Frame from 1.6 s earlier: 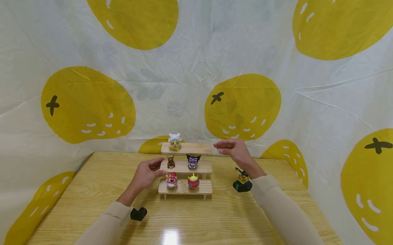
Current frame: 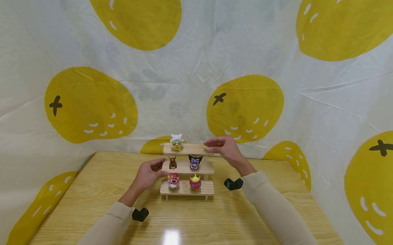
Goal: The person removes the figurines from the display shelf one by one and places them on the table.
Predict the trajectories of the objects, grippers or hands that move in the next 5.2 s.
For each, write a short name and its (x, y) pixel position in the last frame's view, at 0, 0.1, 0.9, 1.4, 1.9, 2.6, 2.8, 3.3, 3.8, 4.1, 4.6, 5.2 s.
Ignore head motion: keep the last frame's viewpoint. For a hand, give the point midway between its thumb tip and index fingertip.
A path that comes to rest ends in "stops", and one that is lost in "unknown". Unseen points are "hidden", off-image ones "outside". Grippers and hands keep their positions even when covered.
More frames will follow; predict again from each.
right hand: (210, 146) (209, 146) (202, 145) (199, 145) (195, 145) (191, 145) (190, 144) (187, 142) (182, 141) (180, 140) stops

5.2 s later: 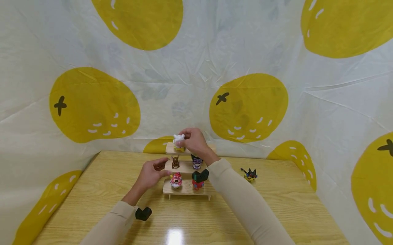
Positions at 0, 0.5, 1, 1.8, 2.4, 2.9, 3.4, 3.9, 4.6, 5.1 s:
white-hooded yellow figurine: (179, 142) (182, 143) (184, 142) (187, 142) (191, 142) (194, 141) (197, 141) (200, 141) (204, 141) (207, 141)
right hand: (179, 141) (182, 142) (184, 141) (188, 141) (191, 140) (194, 140) (198, 140) (201, 140) (205, 140) (209, 140)

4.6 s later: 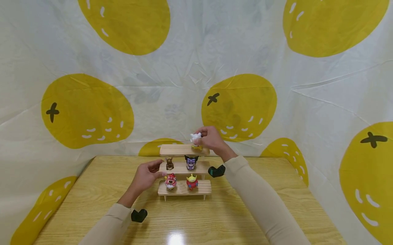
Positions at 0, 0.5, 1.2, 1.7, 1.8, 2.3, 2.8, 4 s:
white-hooded yellow figurine: (196, 141) (199, 141) (203, 141) (205, 141) (206, 141) (210, 141) (213, 141) (219, 144)
right hand: (197, 140) (201, 140) (204, 140) (207, 140) (208, 139) (212, 139) (215, 139) (220, 144)

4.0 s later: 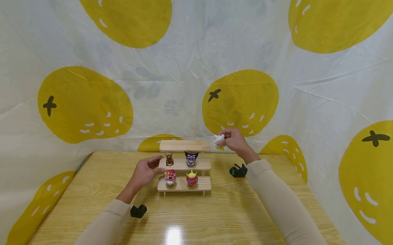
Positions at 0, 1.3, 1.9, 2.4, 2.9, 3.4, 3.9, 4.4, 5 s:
white-hooded yellow figurine: (220, 142) (225, 146) (226, 148) (227, 150) (228, 153) (228, 155) (228, 158) (228, 160) (227, 163)
right hand: (221, 141) (226, 145) (228, 148) (229, 150) (230, 152) (230, 155) (231, 157) (230, 159) (230, 162)

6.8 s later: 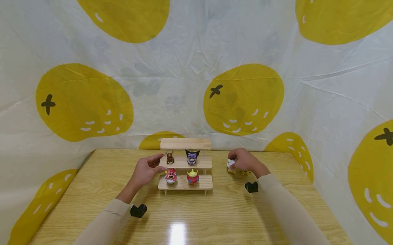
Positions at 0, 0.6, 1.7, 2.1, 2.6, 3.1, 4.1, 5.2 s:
black and purple Kuromi figurine: (192, 157) (192, 157) (192, 157) (192, 157) (192, 157) (193, 157) (197, 157) (209, 157)
right hand: (233, 165) (233, 159) (219, 159) (211, 159) (202, 157) (194, 157) (198, 157) (211, 156)

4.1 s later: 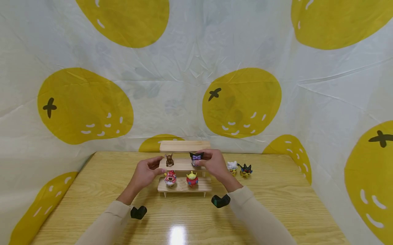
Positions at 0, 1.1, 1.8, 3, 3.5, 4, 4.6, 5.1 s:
black and purple Kuromi figurine: (196, 159) (208, 159) (215, 159) (224, 160) (226, 161) (228, 162) (230, 162) (232, 163)
right hand: (198, 159) (209, 158) (217, 158) (226, 160) (228, 160) (231, 161) (233, 162) (235, 163)

